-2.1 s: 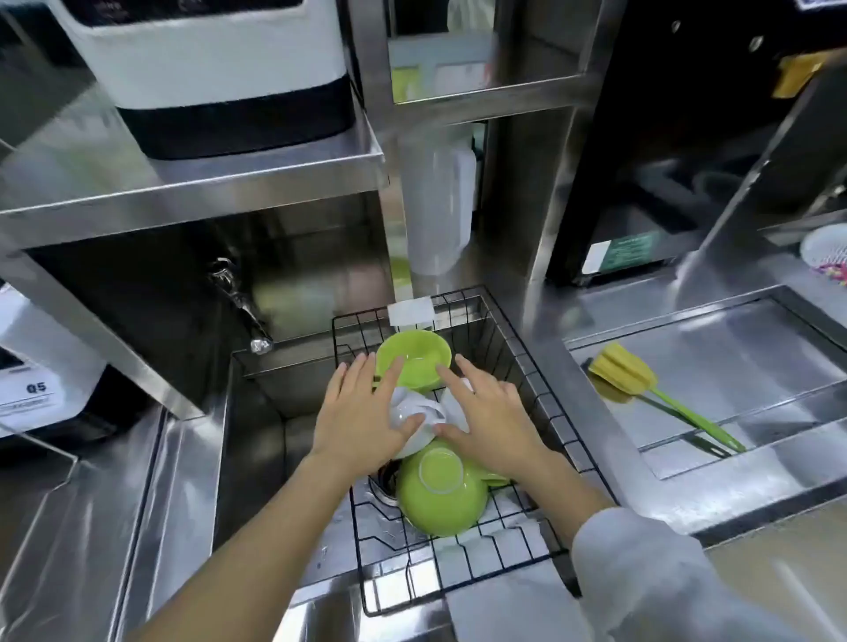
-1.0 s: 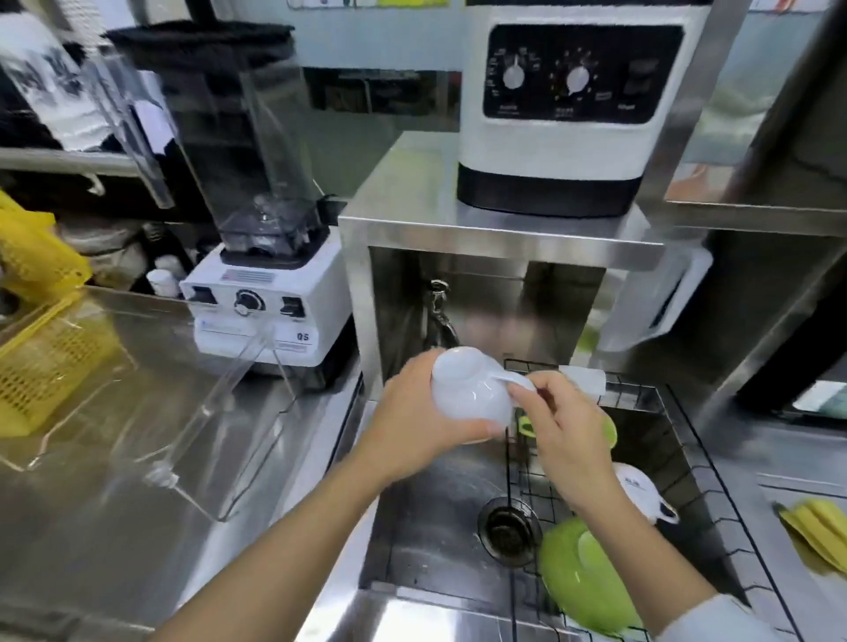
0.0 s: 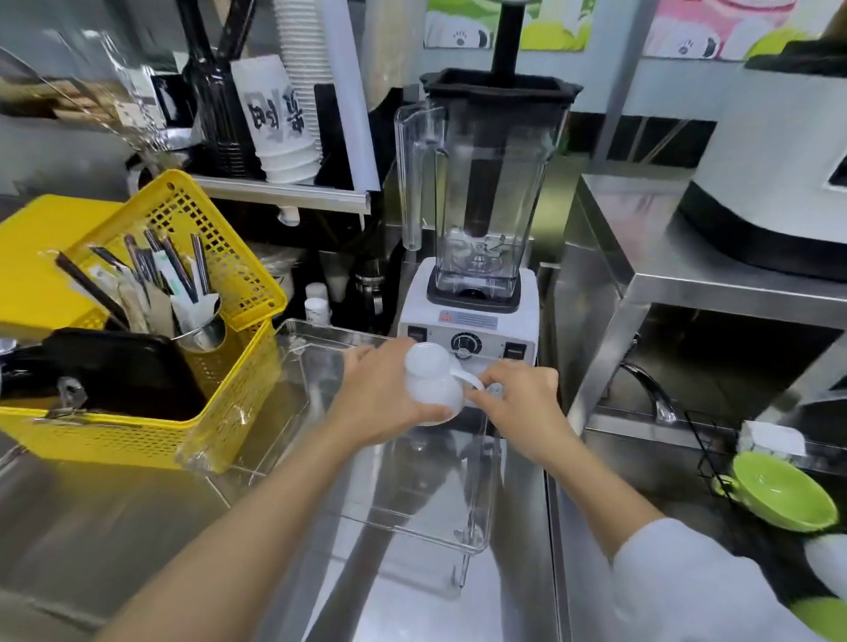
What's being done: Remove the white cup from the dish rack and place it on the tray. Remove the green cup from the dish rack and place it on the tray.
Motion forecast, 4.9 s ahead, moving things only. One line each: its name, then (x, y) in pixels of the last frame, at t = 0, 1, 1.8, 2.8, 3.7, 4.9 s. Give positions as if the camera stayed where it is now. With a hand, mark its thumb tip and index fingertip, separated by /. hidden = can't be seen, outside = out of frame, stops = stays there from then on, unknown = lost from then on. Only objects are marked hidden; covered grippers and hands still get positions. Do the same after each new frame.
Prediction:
green bowl-shaped cup: (821, 619) (821, 619) outside outside (357, 385) (276, 434)
left hand: (457, 406)/(428, 350) (737, 447)/(676, 373) outside outside (333, 435)/(362, 320) (413, 390)/(415, 309)
right hand: (467, 379)/(474, 393) (711, 441)/(731, 379) outside outside (335, 445)/(362, 322) (376, 407)/(401, 318)

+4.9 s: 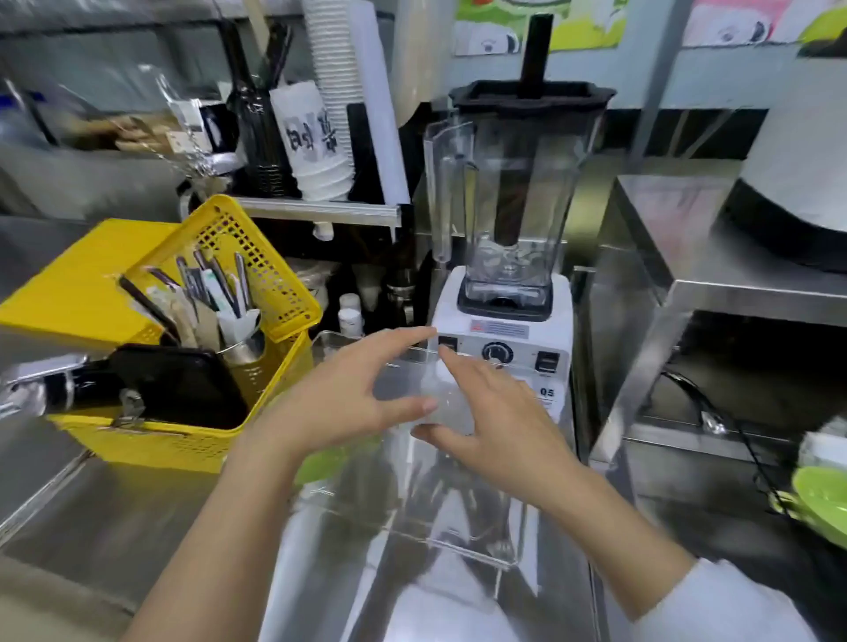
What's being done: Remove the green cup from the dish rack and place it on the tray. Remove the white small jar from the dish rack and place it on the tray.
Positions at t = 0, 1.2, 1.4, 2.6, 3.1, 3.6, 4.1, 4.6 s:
small white cup with logo: hidden outside outside (559, 355) (369, 342) (358, 358) (368, 376) (368, 376)
left hand: (446, 404)/(446, 324) outside outside (545, 407)/(545, 313) (369, 380)/(370, 322) (364, 390)/(355, 348) (442, 351)/(447, 297) (827, 440)/(824, 376)
right hand: (410, 420)/(433, 332) outside outside (520, 387)/(556, 298) (355, 369)/(380, 337) (347, 369)/(369, 349) (412, 332)/(418, 287) (787, 407)/(786, 362)

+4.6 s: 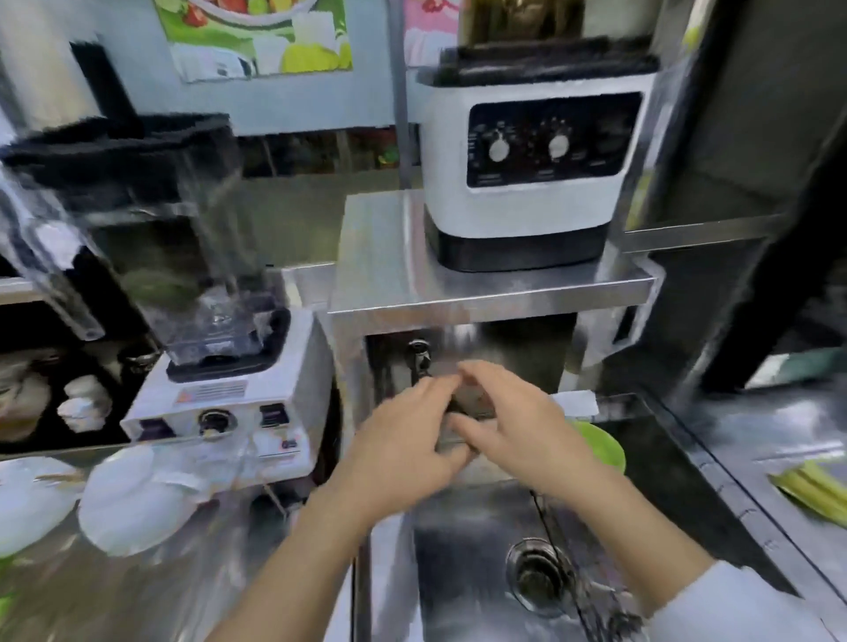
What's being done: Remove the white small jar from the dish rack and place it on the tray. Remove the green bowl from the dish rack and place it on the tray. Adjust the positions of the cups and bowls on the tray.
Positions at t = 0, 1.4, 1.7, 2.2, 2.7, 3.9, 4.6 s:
green bowl-shaped cup: (598, 449) (589, 425) (563, 433) (376, 473) (1, 589) (104, 628) (114, 633)
left hand: (479, 435)/(476, 372) (612, 477)/(565, 410) (564, 486)/(536, 435) (315, 508)/(339, 458) outside outside/(97, 532) outside/(91, 507)
right hand: (443, 415)/(452, 365) (603, 477)/(621, 402) (585, 497)/(599, 382) (356, 529)/(398, 382) outside/(72, 472) outside/(176, 592) (67, 633)/(158, 527)

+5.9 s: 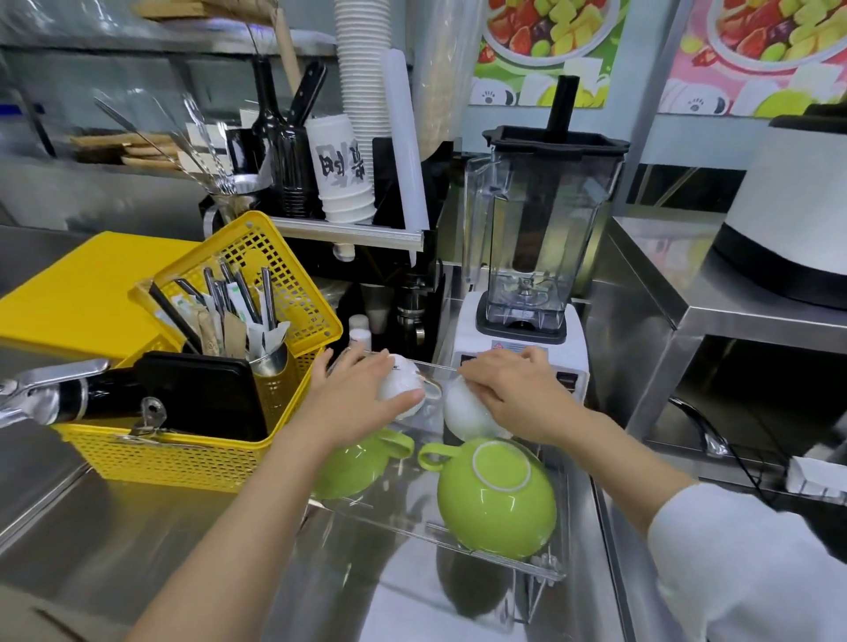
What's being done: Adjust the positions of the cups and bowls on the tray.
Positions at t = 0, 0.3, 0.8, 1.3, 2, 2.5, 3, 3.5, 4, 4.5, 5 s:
green bowl-shaped cup: (496, 496) (496, 496) (496, 496) (501, 498) (505, 493) (516, 480) (489, 422) (476, 442) (466, 494) (471, 496) (471, 490)
left hand: (420, 387)/(399, 352) (422, 396)/(401, 360) (411, 382)/(396, 344) (512, 506)/(490, 435) (529, 551)/(498, 429) (521, 551)/(512, 428) (524, 449)/(467, 388) (476, 427)/(470, 383) (487, 462)/(486, 424) (491, 445)/(491, 442) (502, 497)/(480, 427)
right hand: (480, 375)/(472, 386) (444, 380)/(447, 385) (440, 385)/(435, 361) (490, 456)/(484, 427) (493, 528)/(470, 444) (512, 497)/(497, 415) (520, 435)/(518, 393) (520, 442)/(524, 381) (502, 505)/(553, 522) (511, 492)/(556, 521) (502, 499)/(533, 515)

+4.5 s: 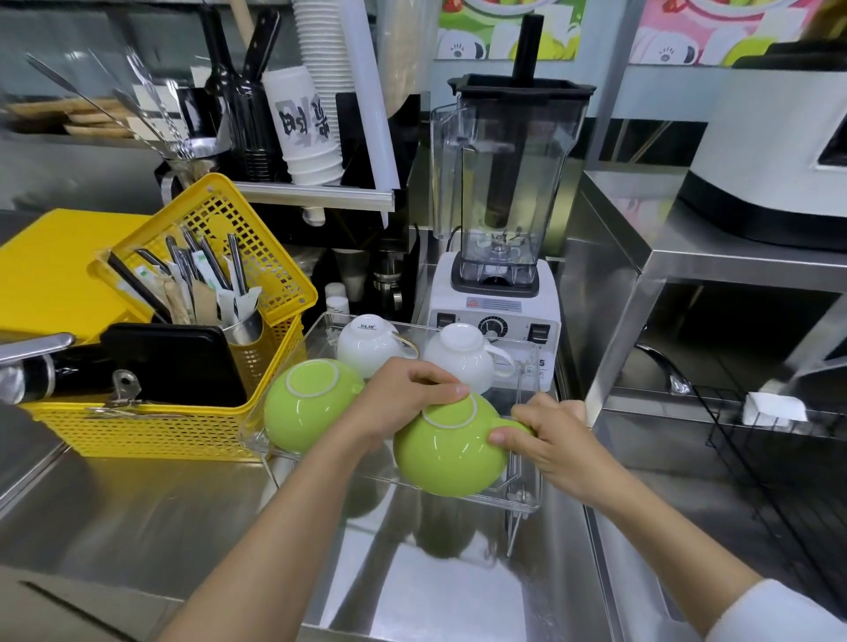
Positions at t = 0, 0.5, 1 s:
left hand: (467, 393)/(467, 390) (478, 437)/(456, 377) (467, 445)/(450, 373)
right hand: (486, 432)/(529, 457) (477, 439)/(508, 454) (482, 440)/(502, 451)

